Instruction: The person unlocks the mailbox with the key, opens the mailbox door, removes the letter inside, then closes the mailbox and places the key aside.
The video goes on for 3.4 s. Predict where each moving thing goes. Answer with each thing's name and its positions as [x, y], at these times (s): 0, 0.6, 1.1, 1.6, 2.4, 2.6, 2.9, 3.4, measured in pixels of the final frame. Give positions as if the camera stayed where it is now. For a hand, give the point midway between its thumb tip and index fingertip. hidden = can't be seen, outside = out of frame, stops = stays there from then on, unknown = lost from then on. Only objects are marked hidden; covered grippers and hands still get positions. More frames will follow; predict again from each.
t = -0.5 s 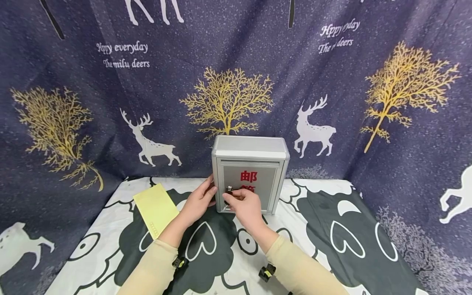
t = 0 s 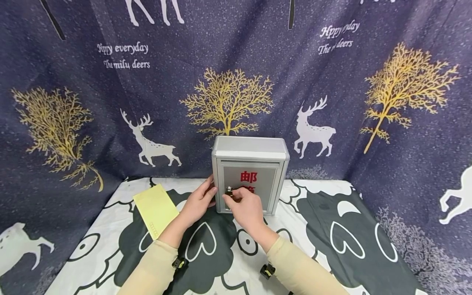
keys with black heads: [230, 194] [230, 194] [230, 195] [232, 200] [231, 212] [233, 218] [235, 231] [243, 236]
right hand: [226, 196] [226, 197] [227, 197] [225, 201] [226, 217] [227, 221] [229, 228] [239, 232]

